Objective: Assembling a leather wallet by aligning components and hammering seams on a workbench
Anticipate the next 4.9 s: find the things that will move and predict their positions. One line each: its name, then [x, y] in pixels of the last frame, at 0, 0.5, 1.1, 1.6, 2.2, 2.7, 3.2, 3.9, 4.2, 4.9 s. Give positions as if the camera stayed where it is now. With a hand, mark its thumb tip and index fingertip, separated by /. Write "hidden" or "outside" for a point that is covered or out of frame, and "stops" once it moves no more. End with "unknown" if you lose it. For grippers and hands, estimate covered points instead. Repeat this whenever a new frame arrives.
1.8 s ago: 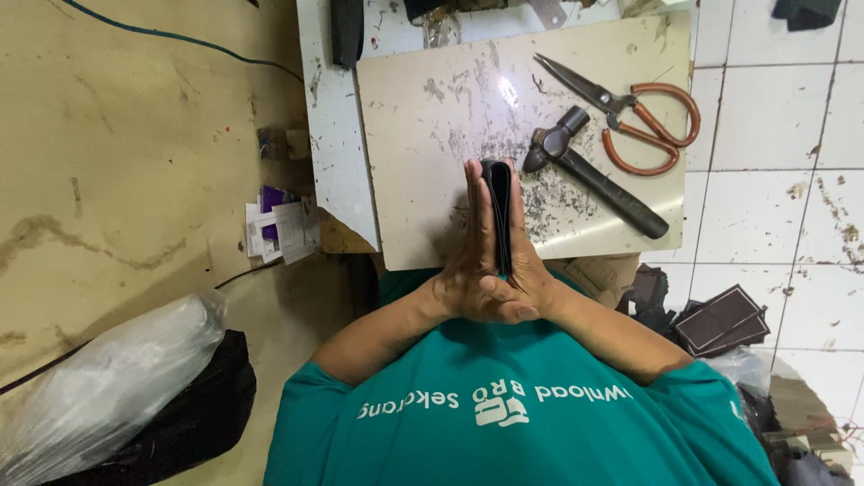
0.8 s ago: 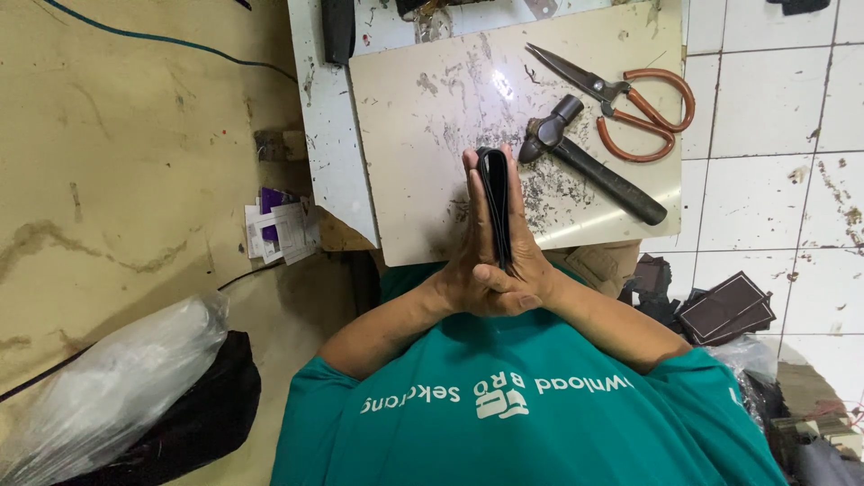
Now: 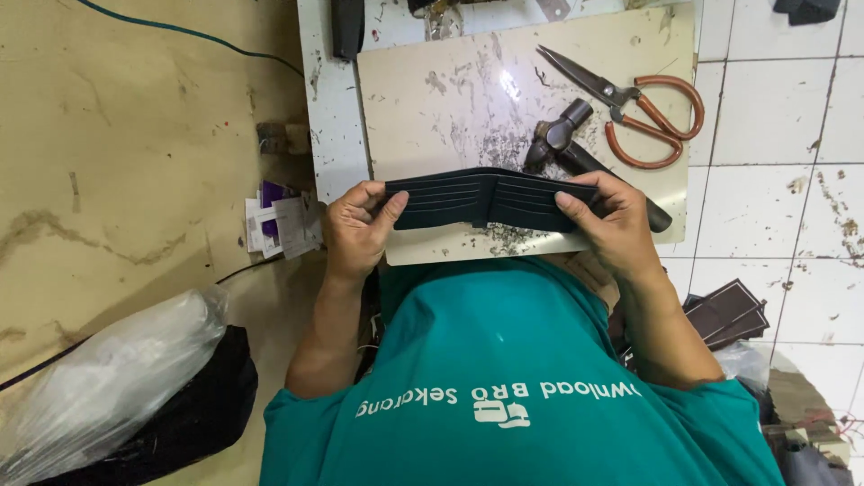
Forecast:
black bifold wallet: [486, 197] [487, 194] [493, 193] [527, 196] outside [720, 128] hidden hidden hidden hidden
left hand: [398, 199]/[395, 197] [396, 193]/[400, 195] [399, 197]/[403, 195] [436, 206]/[433, 199] [516, 199]/[520, 188] [518, 190]/[529, 189] [509, 197]/[514, 195] [413, 23]/outside [262, 40]/outside [333, 172]/[392, 86]
right hand: [550, 195]/[558, 186] [563, 177]/[556, 178] [585, 179]/[570, 172] [625, 196]/[621, 185] outside [684, 172]/[683, 172] [555, 201]/[560, 166] [537, 176]/[517, 134] [531, 177]/[520, 138] [478, 190]/[477, 183]

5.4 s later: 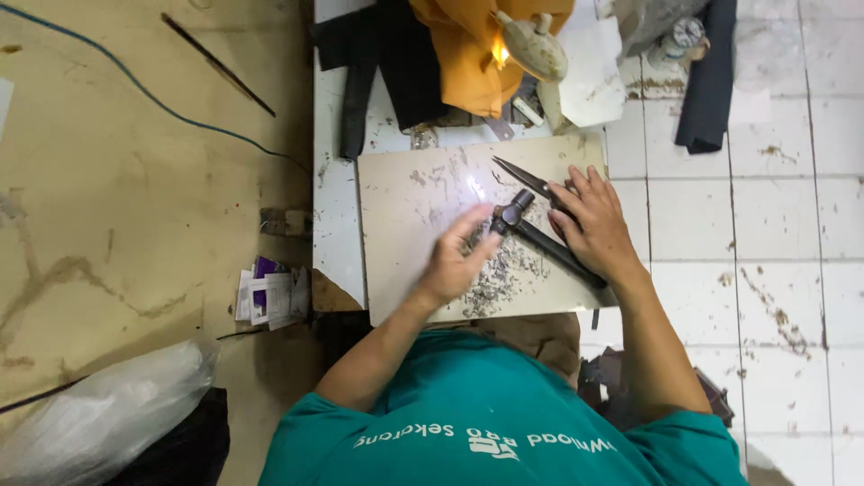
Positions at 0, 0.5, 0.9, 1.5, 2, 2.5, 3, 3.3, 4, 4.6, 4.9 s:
hammer with dark handle: [544, 243] [545, 239] [575, 208] [577, 204] [558, 206] stops
orange-handled scissors: [560, 197] [541, 167] stops
curled black lining piece: [358, 97] [358, 97] [366, 65] [359, 57] [441, 185] [448, 201] [433, 184] [364, 154] [369, 223] [391, 254] [388, 249]
flat black lining piece: [344, 38] [344, 38] [344, 38] [352, 32] [454, 268] [479, 264] [514, 268] [545, 260] [491, 254] stops
left hand: [500, 242]/[494, 207] [458, 180]/[456, 160] [382, 90]/[381, 84] [366, 90]/[368, 85] [434, 252]/[436, 229] [436, 207]/[428, 190] [411, 190]/[409, 192] [346, 148]/[337, 140] [346, 210]/[360, 204] [381, 240]/[380, 222] [384, 197]/[380, 186]
right hand: [555, 211]/[552, 184] [515, 233]/[521, 199] [559, 218]/[546, 175] [554, 194]/[559, 163] [474, 242]/[459, 204] [478, 254]/[485, 224] [556, 235]/[551, 221] [580, 225]/[575, 206] [396, 150]/[372, 126] [349, 29]/[330, 6] [406, 111]/[422, 101]

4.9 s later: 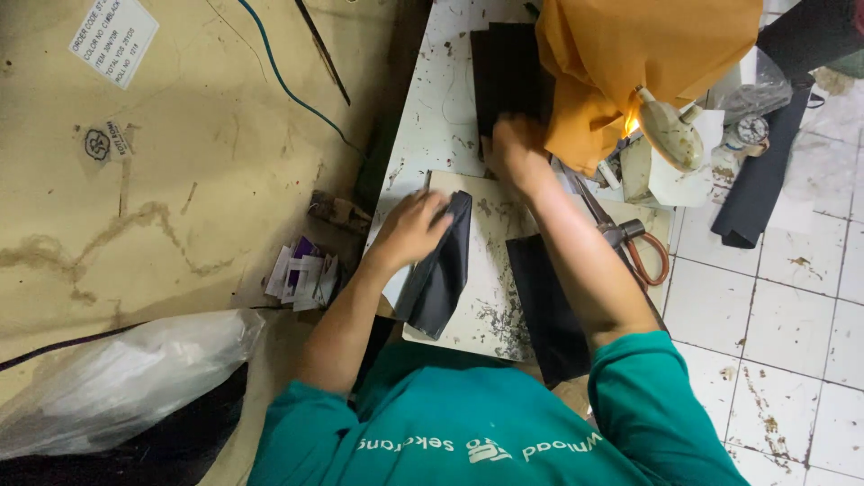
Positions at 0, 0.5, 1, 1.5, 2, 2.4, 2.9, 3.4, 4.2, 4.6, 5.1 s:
curled black lining piece: [439, 267] [437, 268] [437, 268] [437, 268] [437, 268] [435, 263] [422, 217] [435, 239] [423, 233] stops
flat black lining piece: [545, 308] [545, 308] [545, 308] [545, 308] [545, 308] [545, 308] [545, 308] [545, 308] [545, 308] [547, 314] [520, 301]
black card-slot panel: [513, 88] [534, 92] [521, 205] [589, 289] [580, 341] [668, 341] [718, 360] [684, 353] [721, 374] [733, 398] [547, 362]
left hand: [449, 217]/[446, 205] [468, 121]/[457, 93] [444, 113]/[466, 60] [481, 227]/[479, 187] [560, 351]/[563, 337] [426, 251]/[415, 241] [417, 203]/[405, 196] [438, 228]/[443, 209] [499, 363]/[511, 348] [510, 361]/[521, 358] [485, 371]/[505, 363]
right hand: [485, 137]/[503, 132] [539, 177]/[539, 173] [566, 218]/[565, 215] [682, 332]/[687, 323] [578, 352]/[581, 349] [679, 353]/[686, 363] [733, 376]/[743, 372] [696, 367]/[709, 368] [748, 389]/[760, 383] [748, 385]/[753, 368] [553, 336]/[557, 314]

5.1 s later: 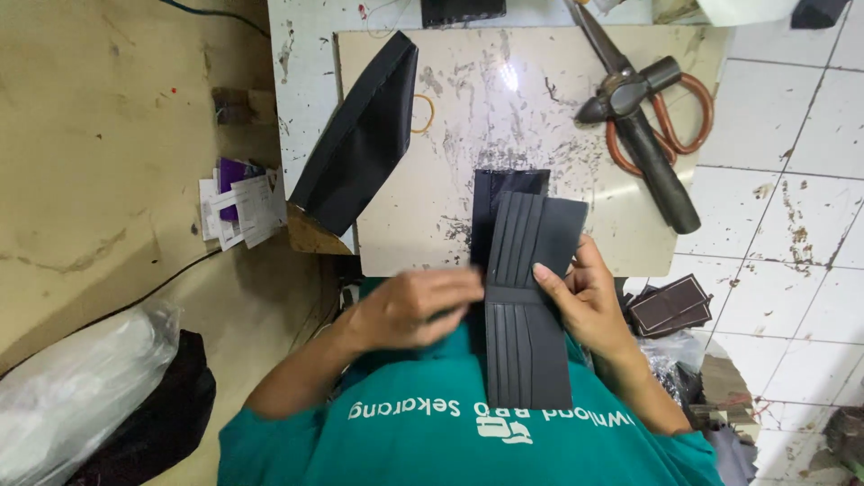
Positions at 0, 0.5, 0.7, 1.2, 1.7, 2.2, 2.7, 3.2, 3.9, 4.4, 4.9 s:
flat black lining piece: [491, 223] [510, 172] [510, 172] [510, 172] hidden hidden hidden hidden hidden hidden hidden
black card-slot panel: [531, 297] [513, 270] [512, 270] [509, 262] [508, 260] [507, 256] [507, 256] [508, 257] [513, 256] [509, 256] [505, 257]
left hand: [459, 309]/[481, 298] [471, 231]/[475, 200] [472, 231]/[476, 198] [470, 228]/[470, 198] [470, 230]/[471, 197] [468, 228]/[481, 192] [468, 229]/[485, 191] [471, 228]/[484, 190] [475, 234]/[488, 194] [450, 227]/[481, 196] [452, 229]/[482, 198]
right hand: [538, 263]/[544, 231] [525, 238]/[525, 211] [522, 238]/[519, 212] [521, 232]/[521, 207] [517, 230]/[520, 203] [516, 225]/[519, 195] [517, 228]/[519, 198] [519, 232]/[532, 192] [531, 243]/[539, 202] [525, 244]/[534, 203] [525, 246]/[532, 204]

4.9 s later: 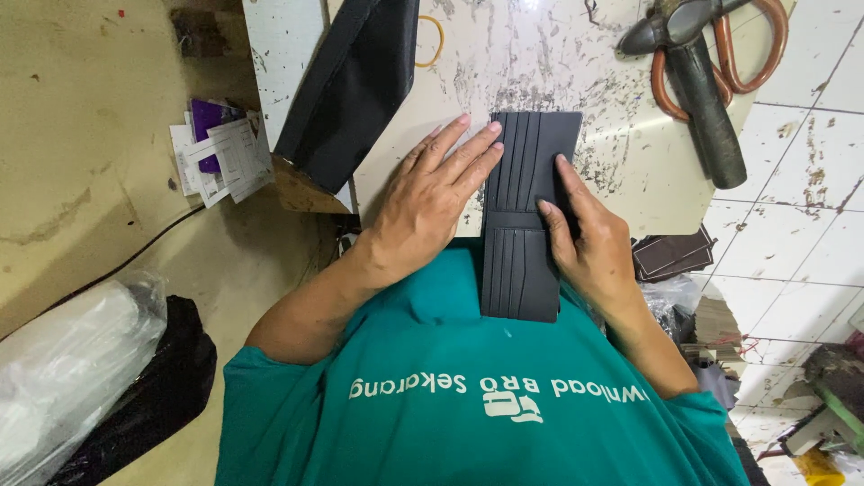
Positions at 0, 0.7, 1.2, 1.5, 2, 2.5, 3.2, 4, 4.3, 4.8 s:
left hand: [463, 186]/[499, 150] [505, 209]/[503, 148] [492, 195]/[502, 153] [486, 194]/[504, 155] [492, 195]/[505, 153] [492, 200]/[491, 194] [483, 200]/[488, 193] [483, 207]/[488, 209] [485, 208]/[491, 211] [496, 206]/[491, 196]

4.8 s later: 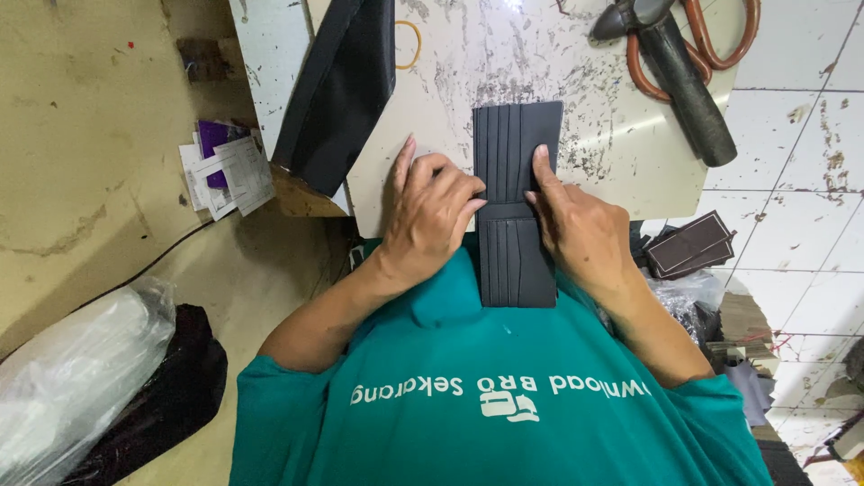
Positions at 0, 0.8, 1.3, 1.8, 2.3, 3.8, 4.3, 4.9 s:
left hand: [485, 197]/[480, 188] [468, 192]/[467, 195] [478, 194]/[479, 192] [479, 187]/[477, 188] [442, 189]/[452, 187] [483, 192]/[484, 189] [428, 185]/[432, 191] [533, 192]/[541, 149]
right hand: [531, 196]/[533, 148] [532, 193]/[534, 146] [532, 197]/[534, 150] [532, 196]/[533, 150] [531, 196]/[533, 150] [530, 198]/[534, 151] [532, 198]/[534, 150] [583, 189]/[586, 146]

